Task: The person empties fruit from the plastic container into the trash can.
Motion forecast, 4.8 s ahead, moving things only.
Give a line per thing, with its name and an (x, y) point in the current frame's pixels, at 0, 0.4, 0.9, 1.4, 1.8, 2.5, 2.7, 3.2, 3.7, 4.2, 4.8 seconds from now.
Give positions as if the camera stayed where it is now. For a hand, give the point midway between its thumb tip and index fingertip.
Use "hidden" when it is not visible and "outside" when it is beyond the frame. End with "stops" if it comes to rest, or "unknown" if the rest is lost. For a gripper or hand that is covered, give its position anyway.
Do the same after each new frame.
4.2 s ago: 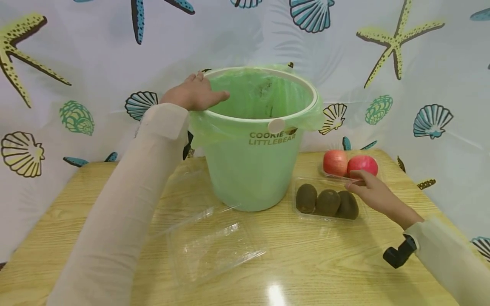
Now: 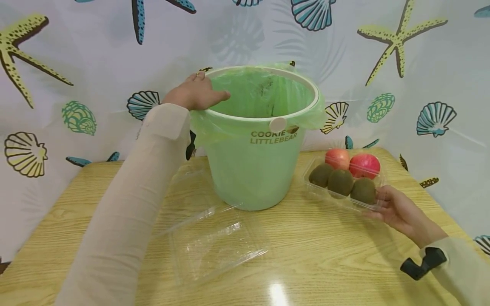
clear plastic tray: (343, 186) (347, 177) (353, 160) (361, 141) (369, 120) (374, 86) (367, 81) (341, 77) (309, 77) (289, 82) (266, 92)
brown kiwi: (321, 176) (324, 166) (329, 150) (337, 130) (345, 111) (347, 77) (341, 72) (315, 70) (284, 70) (267, 85) (249, 108)
brown kiwi: (340, 183) (344, 171) (349, 154) (357, 135) (365, 114) (371, 78) (366, 72) (338, 69) (306, 68) (286, 80) (262, 109)
brown kiwi: (364, 192) (367, 182) (372, 163) (381, 145) (391, 125) (400, 91) (393, 85) (366, 79) (335, 75) (314, 76) (282, 92)
right hand: (351, 188) (353, 176) (360, 155) (363, 143) (373, 125) (382, 93) (378, 89) (352, 82) (321, 77) (300, 71) (269, 83)

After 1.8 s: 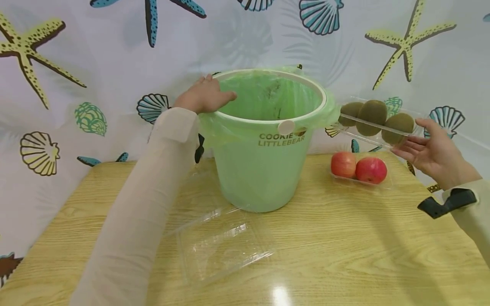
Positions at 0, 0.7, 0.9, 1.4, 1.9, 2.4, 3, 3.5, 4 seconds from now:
clear plastic tray: (375, 123) (381, 90) (374, 84) (348, 81) (316, 80) (296, 84) (273, 94) (277, 96) (278, 94)
brown kiwi: (351, 114) (354, 80) (348, 75) (321, 73) (290, 73) (274, 87) (254, 109) (257, 117) hidden
brown kiwi: (372, 117) (378, 82) (373, 76) (344, 72) (313, 71) (292, 83) (268, 111) (272, 118) hidden
brown kiwi: (398, 128) (407, 95) (401, 89) (373, 83) (341, 78) (321, 79) (288, 94) (284, 107) hidden
right hand: (379, 129) (389, 97) (385, 93) (359, 85) (328, 80) (307, 74) (276, 85) (269, 93) (270, 91)

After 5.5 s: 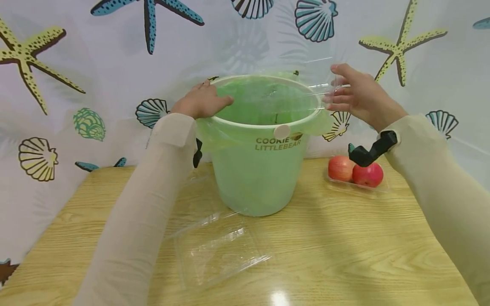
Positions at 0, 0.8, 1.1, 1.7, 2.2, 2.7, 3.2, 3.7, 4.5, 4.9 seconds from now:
clear plastic tray: (291, 89) (354, 92) (374, 107) (366, 170) (346, 207) (332, 221) (329, 220) stops
right hand: (309, 81) (367, 88) (384, 108) (370, 164) (347, 195) (335, 211) (332, 216) (339, 206) (360, 179) (357, 173)

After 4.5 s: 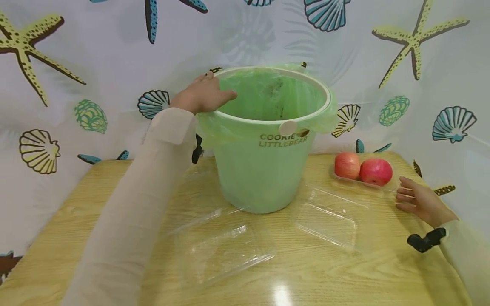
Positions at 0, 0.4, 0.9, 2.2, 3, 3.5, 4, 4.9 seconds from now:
clear plastic tray: (364, 176) (364, 176) (363, 176) (349, 175) (348, 173) (354, 167) (369, 149) (382, 112)
orange-red apple: (347, 166) (347, 166) (345, 166) (333, 165) (332, 163) (336, 158) (350, 138) (363, 101)
deep red apple: (376, 172) (376, 172) (374, 173) (360, 174) (360, 170) (366, 164) (382, 144) (403, 108)
right hand: (368, 177) (365, 171) (360, 174) (347, 173) (346, 173) (353, 167) (368, 149) (386, 117)

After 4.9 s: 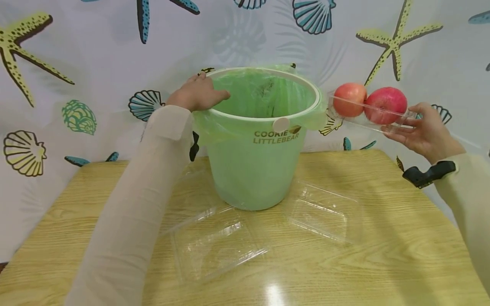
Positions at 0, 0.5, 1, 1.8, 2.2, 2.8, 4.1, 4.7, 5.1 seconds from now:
clear plastic tray: (367, 110) (367, 91) (351, 76) (301, 80) (284, 83) (269, 93) (271, 92) (268, 89) (267, 88)
orange-red apple: (350, 100) (347, 80) (329, 64) (280, 69) (265, 80) (250, 106) (252, 112) hidden hidden
deep red apple: (386, 106) (386, 86) (370, 68) (319, 66) (299, 70) (275, 95) (273, 110) hidden hidden
right hand: (371, 115) (372, 97) (359, 79) (313, 76) (297, 73) (274, 82) (268, 87) (273, 79) (279, 72)

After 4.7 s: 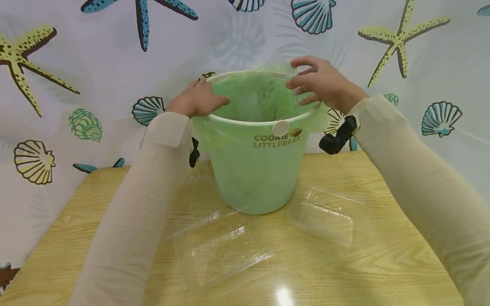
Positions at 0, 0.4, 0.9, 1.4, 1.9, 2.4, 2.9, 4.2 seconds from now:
clear plastic tray: (268, 92) (267, 91) (282, 76) (333, 70) (367, 79) (372, 118) (355, 156) hidden
right hand: (272, 82) (278, 74) (298, 66) (342, 63) (375, 78) (374, 117) (353, 149) unknown

